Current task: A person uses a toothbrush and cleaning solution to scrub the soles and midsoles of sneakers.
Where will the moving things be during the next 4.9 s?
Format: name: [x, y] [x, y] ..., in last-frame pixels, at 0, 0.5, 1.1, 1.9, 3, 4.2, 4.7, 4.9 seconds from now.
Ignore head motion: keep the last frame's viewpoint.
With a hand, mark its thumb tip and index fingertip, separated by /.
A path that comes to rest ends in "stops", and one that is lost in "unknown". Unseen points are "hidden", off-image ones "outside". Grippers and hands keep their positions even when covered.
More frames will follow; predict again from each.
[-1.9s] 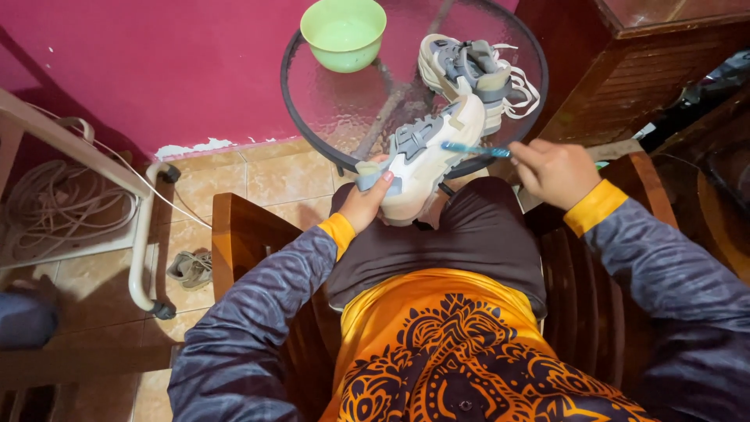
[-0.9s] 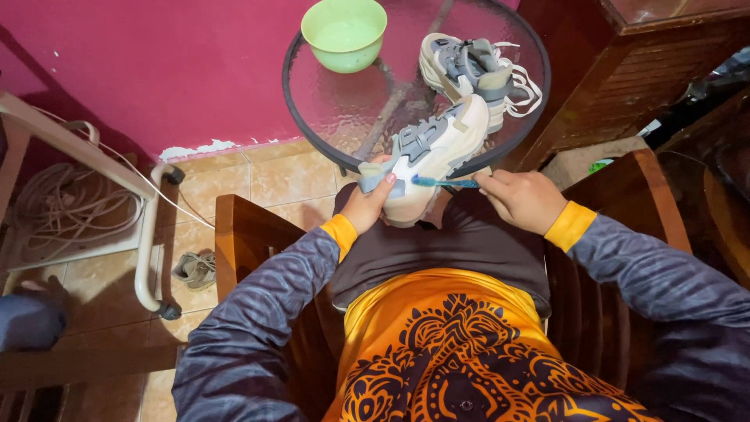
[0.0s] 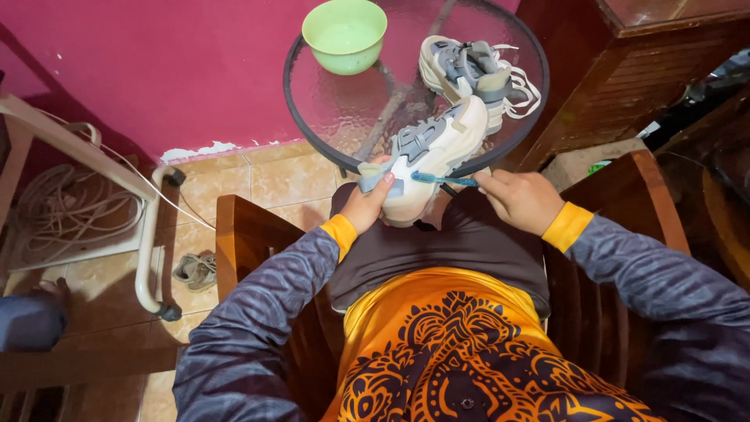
blue toothbrush: [445, 179] [450, 176] [463, 161] [453, 172] [468, 152] [448, 175] [446, 177] [446, 184]
right hand: [485, 190]/[478, 180] [490, 185]/[483, 176] [499, 174]/[494, 162] [492, 183]/[486, 175] [506, 170]/[499, 158] [487, 191]/[479, 182] [485, 187]/[478, 176] [484, 194]/[478, 185]

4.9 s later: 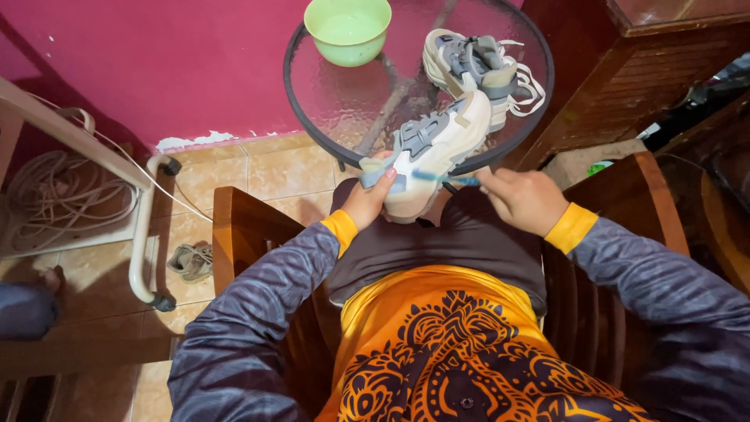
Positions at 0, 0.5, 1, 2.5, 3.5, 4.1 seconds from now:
blue toothbrush: [448, 179] [442, 183] [452, 169] [465, 151] [451, 171] [464, 150]
right hand: [487, 191]/[480, 181] [481, 192]/[473, 180] [490, 182]/[486, 173] [502, 169]/[496, 159] [490, 185]/[482, 174] [500, 169]/[496, 159]

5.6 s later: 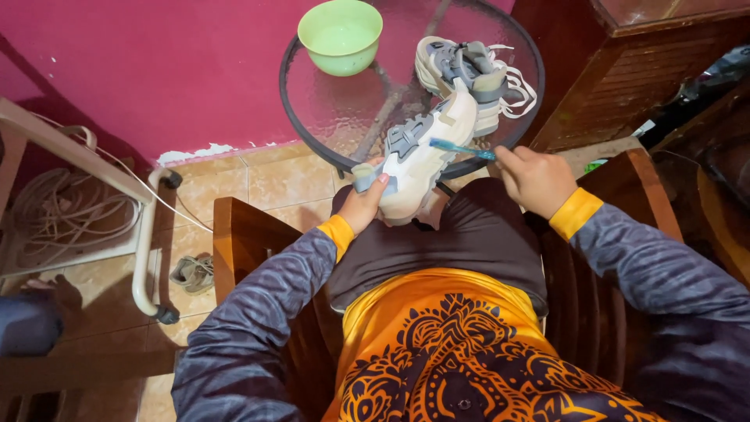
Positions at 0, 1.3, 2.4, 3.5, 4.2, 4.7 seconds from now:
white and grey sneaker: [420, 152] [424, 157] [349, 105] [350, 108] [347, 111] [364, 129]
blue toothbrush: [464, 150] [457, 163] [367, 0] [378, 7] [382, 11] [388, 26]
left hand: [381, 173]/[381, 161] [396, 175]/[390, 155] [317, 125]/[320, 113] [324, 129]/[321, 114] [317, 127]/[318, 118] [328, 137]/[339, 130]
right hand: [503, 167]/[499, 158] [495, 175]/[488, 159] [406, 1]/[407, 3] outside outside/[417, 6] [420, 60]/[414, 76]

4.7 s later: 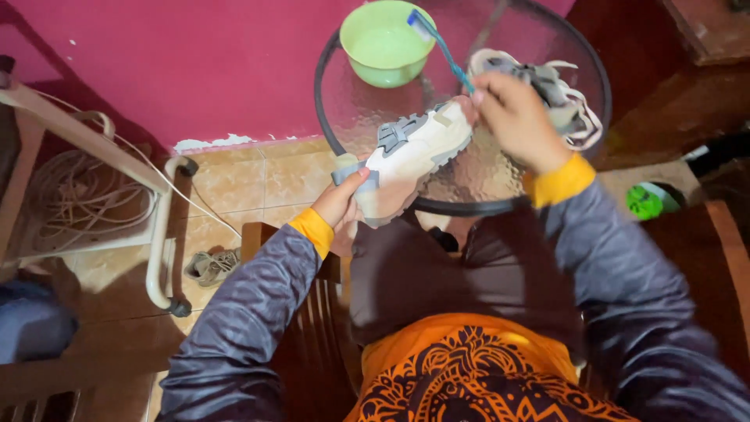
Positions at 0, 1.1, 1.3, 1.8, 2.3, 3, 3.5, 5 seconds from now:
white and grey sneaker: [405, 159] [435, 187] [436, 184] [436, 189] [436, 190] [438, 192] [436, 187] [438, 194]
blue toothbrush: [445, 52] [458, 199] [482, 192] [491, 183] [499, 176] [474, 203] [479, 197] [465, 205]
left hand: [366, 168]/[376, 156] [406, 195]/[397, 187] [405, 199]/[398, 178] [417, 200]/[402, 180] [410, 200]/[400, 175] [421, 197]/[399, 182] [416, 192]/[398, 178] [417, 199]/[399, 180]
right hand: [478, 92]/[469, 109] [488, 238]/[482, 221] [506, 230]/[499, 213] [519, 220]/[512, 204] [530, 214]/[523, 198] [503, 240]/[496, 224] [510, 232]/[502, 217] [494, 239]/[486, 224]

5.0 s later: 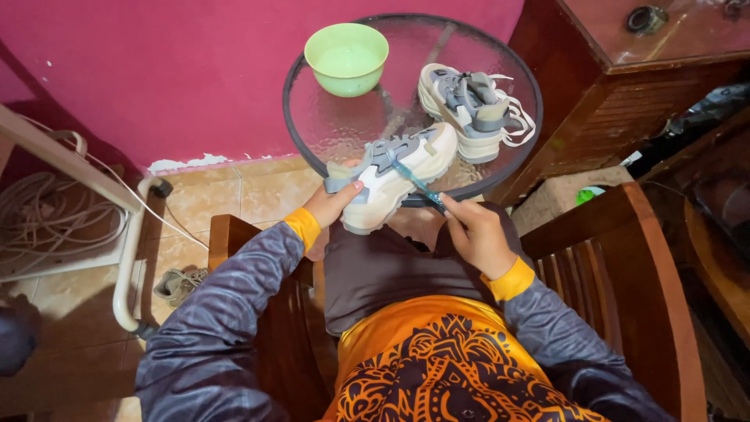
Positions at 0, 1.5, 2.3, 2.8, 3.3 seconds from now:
blue toothbrush: [421, 186] [453, 172] [465, 164] [455, 171] [455, 170]
left hand: [375, 176]/[361, 166] [363, 164]/[351, 170] [358, 173]/[347, 179] [366, 170]/[354, 170] [349, 176]/[355, 176]
right hand: [448, 216]/[440, 202] [496, 190]/[488, 181] [497, 188]/[492, 178] [490, 195]/[482, 184] [486, 197]/[478, 181]

